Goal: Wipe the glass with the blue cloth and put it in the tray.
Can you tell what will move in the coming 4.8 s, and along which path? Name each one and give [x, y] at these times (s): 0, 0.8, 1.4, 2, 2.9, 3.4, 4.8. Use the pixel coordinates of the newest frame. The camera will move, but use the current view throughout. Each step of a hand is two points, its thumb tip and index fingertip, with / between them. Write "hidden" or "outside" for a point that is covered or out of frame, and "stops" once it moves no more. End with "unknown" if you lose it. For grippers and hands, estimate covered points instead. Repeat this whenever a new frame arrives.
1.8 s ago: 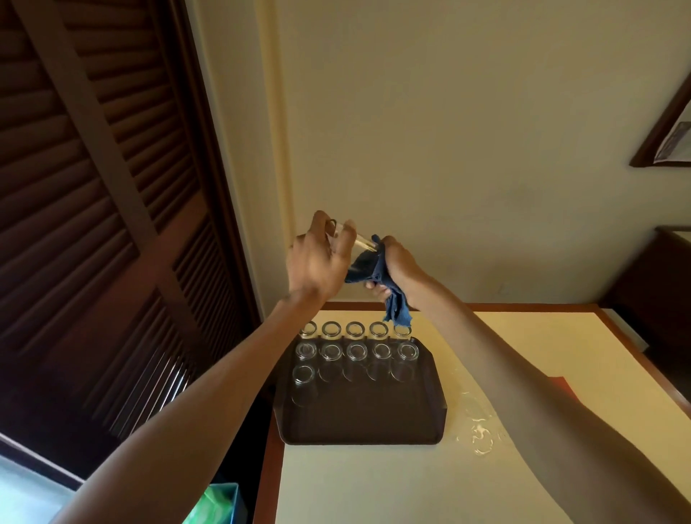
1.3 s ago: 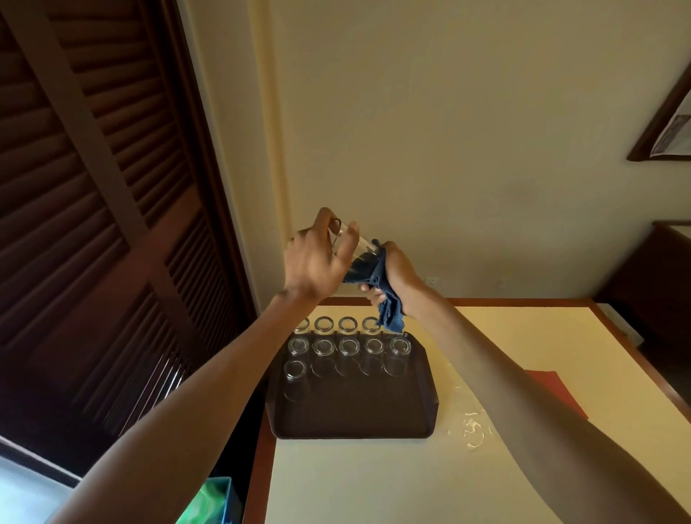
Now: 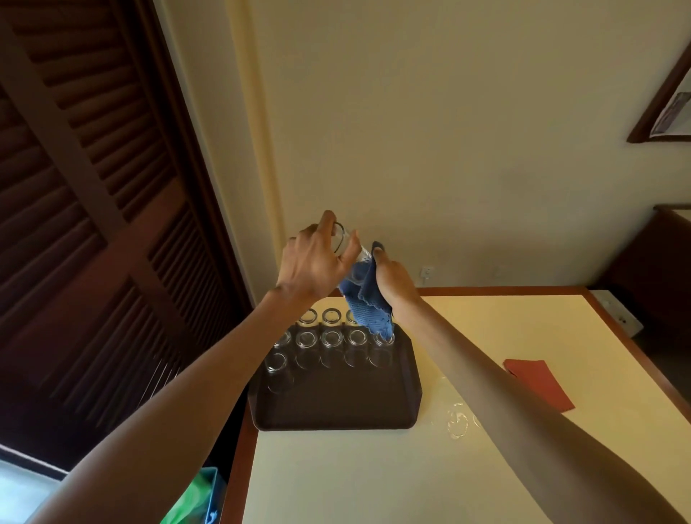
clear drinking glass: [352, 253] [319, 368] [312, 391] [312, 391] [312, 391] [312, 391] [326, 347]
blue cloth: [367, 297] [366, 349] [355, 358] [321, 320] [314, 296] [323, 336] [360, 365]
left hand: [354, 230]/[331, 233] [330, 374]/[317, 357] [317, 370]/[314, 354] [310, 296]/[302, 294] [296, 294]/[291, 287] [304, 322]/[306, 311] [321, 369]/[331, 327]
right hand: [378, 248]/[364, 274] [370, 323]/[370, 332] [352, 339]/[351, 342] [336, 328]/[333, 326] [327, 299]/[337, 306] [316, 340]/[316, 343] [339, 352]/[338, 362]

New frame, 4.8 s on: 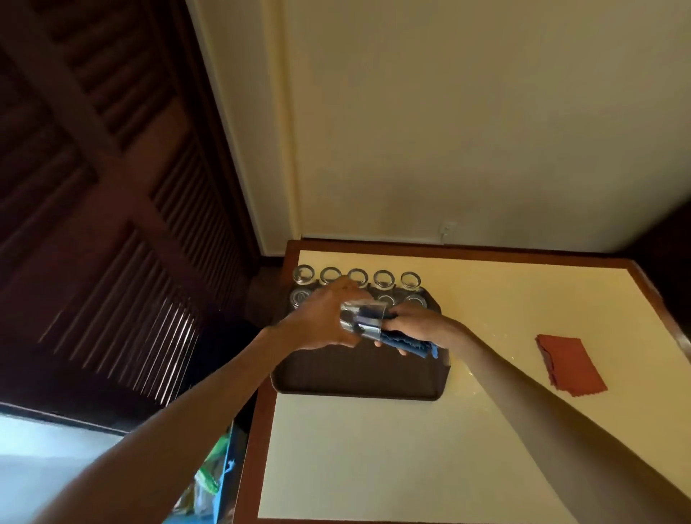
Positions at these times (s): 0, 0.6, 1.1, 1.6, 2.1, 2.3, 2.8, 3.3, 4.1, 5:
clear drinking glass: [362, 319] [389, 264] [374, 254] [360, 245] [360, 238] [360, 241] [367, 233] [365, 244] [373, 253] [398, 248]
blue cloth: [399, 340] [394, 278] [373, 259] [360, 241] [365, 248] [362, 237] [371, 249] [371, 255] [373, 256] [399, 265]
left hand: [355, 342]/[368, 295] [367, 224]/[383, 242] [344, 224]/[353, 243] [353, 209]/[358, 226] [346, 195]/[354, 218] [348, 193]/[356, 224] [343, 179]/[357, 207] [349, 174]/[369, 214] [361, 199]/[373, 229] [376, 190]/[383, 221]
right hand: [376, 324]/[373, 334] [371, 254]/[400, 270] [404, 247]/[395, 244] [404, 219]/[393, 228] [379, 241]/[382, 240] [407, 218]/[392, 225] [350, 215]/[366, 244] [359, 218]/[382, 252] [368, 230]/[409, 255] [384, 230]/[396, 267]

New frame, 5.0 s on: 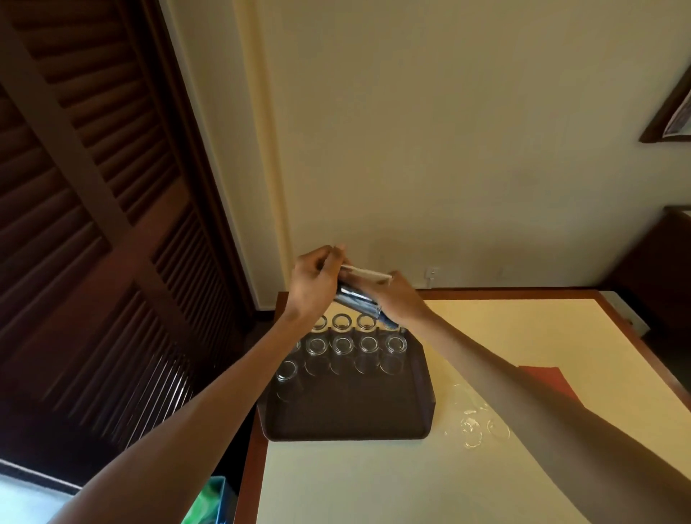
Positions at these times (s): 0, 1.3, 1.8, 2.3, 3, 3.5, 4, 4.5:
clear drinking glass: [360, 290] [370, 274] [360, 280] [337, 281] [317, 363] [319, 378] [319, 376] hidden
blue cloth: [363, 304] [377, 297] [368, 289] [376, 329] [372, 363] [370, 376] [369, 380] [372, 367]
left hand: [339, 245]/[348, 268] [360, 241]/[363, 256] [357, 249]/[356, 263] [338, 262]/[327, 259] [332, 369]/[320, 343] [328, 394]/[317, 363] [330, 392]/[316, 361] [356, 344]/[359, 354]
right hand: [347, 276]/[361, 305] [362, 265]/[359, 296] [356, 266]/[381, 286] [361, 306]/[363, 319] [374, 352]/[373, 353] [370, 362]/[371, 365] [371, 367]/[371, 367] [378, 358]/[372, 351]

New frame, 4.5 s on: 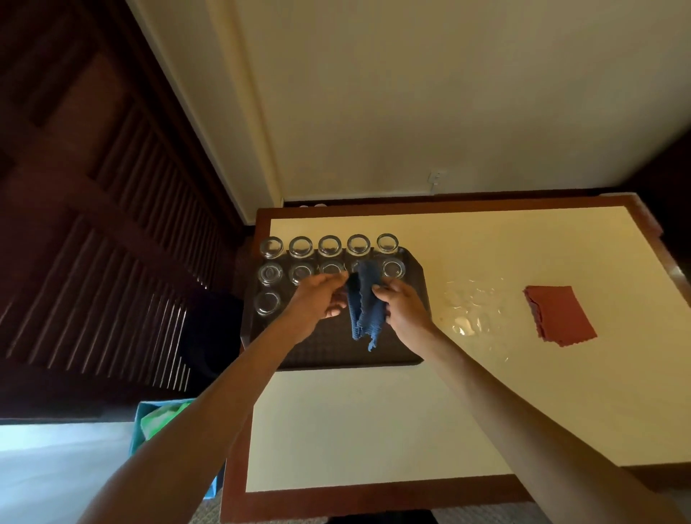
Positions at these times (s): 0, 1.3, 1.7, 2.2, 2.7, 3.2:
blue cloth: [365, 301] [566, 313] [567, 317] [535, 305] [483, 297] [474, 303]
red cloth: [559, 314] [559, 314] [557, 288] [525, 284] [492, 279] [460, 275]
left hand: [345, 276]/[350, 287] [552, 305]/[537, 302] [558, 306]/[546, 302] [526, 294]/[514, 287] [472, 289]/[452, 281] [462, 297]/[445, 286]
right hand: [372, 290]/[364, 283] [580, 310]/[581, 309] [574, 307]/[585, 304] [548, 291]/[541, 289] [494, 282]/[493, 282] [484, 295]/[490, 284]

